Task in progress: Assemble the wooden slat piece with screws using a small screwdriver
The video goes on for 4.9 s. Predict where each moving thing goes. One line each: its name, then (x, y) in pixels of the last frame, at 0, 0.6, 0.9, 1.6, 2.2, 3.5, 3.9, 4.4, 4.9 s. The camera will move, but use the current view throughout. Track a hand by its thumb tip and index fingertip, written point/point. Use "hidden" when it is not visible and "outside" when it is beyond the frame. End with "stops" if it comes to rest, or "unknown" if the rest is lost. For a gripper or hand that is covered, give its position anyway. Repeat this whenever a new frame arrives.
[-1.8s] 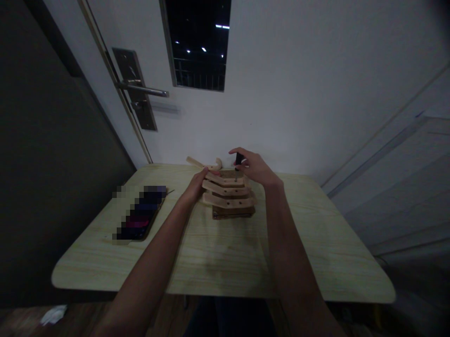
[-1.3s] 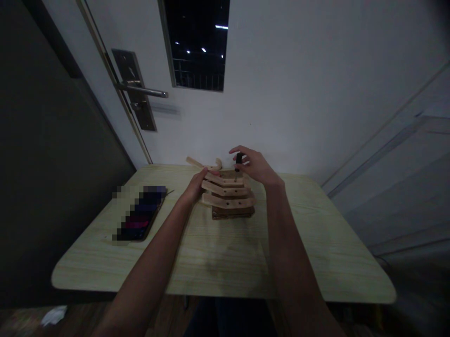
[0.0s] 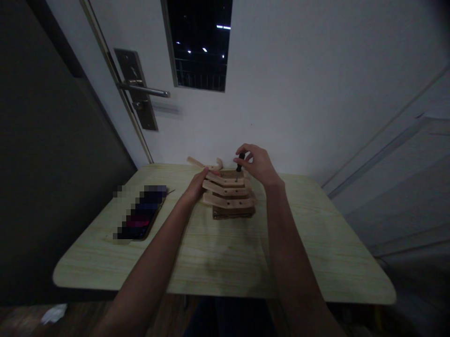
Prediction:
right hand: (234, 160)/(237, 157) (238, 159)/(234, 155) (233, 159)/(241, 158) (240, 164)/(229, 158) (242, 161)/(231, 155) (234, 161)/(234, 157) (237, 167)/(226, 160) (232, 168)/(239, 165) (237, 169)/(232, 165)

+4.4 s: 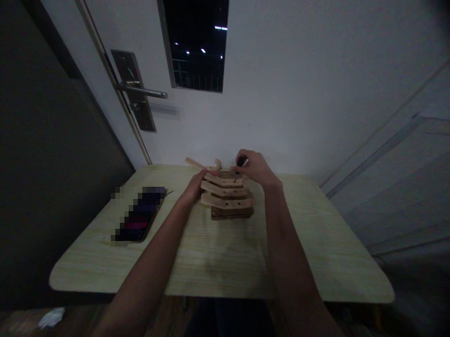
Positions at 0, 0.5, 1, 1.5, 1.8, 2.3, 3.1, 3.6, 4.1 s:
right hand: (231, 169)/(237, 166) (235, 169)/(231, 165) (237, 171)/(228, 162) (235, 171)/(234, 164) (237, 173)/(236, 164) (234, 170)/(234, 161) (230, 171)/(234, 164) (237, 161)/(228, 156) (233, 160)/(229, 158)

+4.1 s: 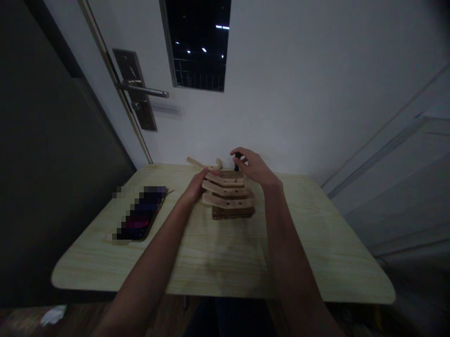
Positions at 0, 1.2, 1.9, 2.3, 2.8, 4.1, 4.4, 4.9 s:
right hand: (234, 160)/(230, 158) (235, 163)/(230, 154) (239, 169)/(224, 160) (232, 167)/(232, 164) (240, 168)/(230, 161) (235, 166)/(229, 159) (234, 166)/(230, 162) (238, 160)/(234, 152)

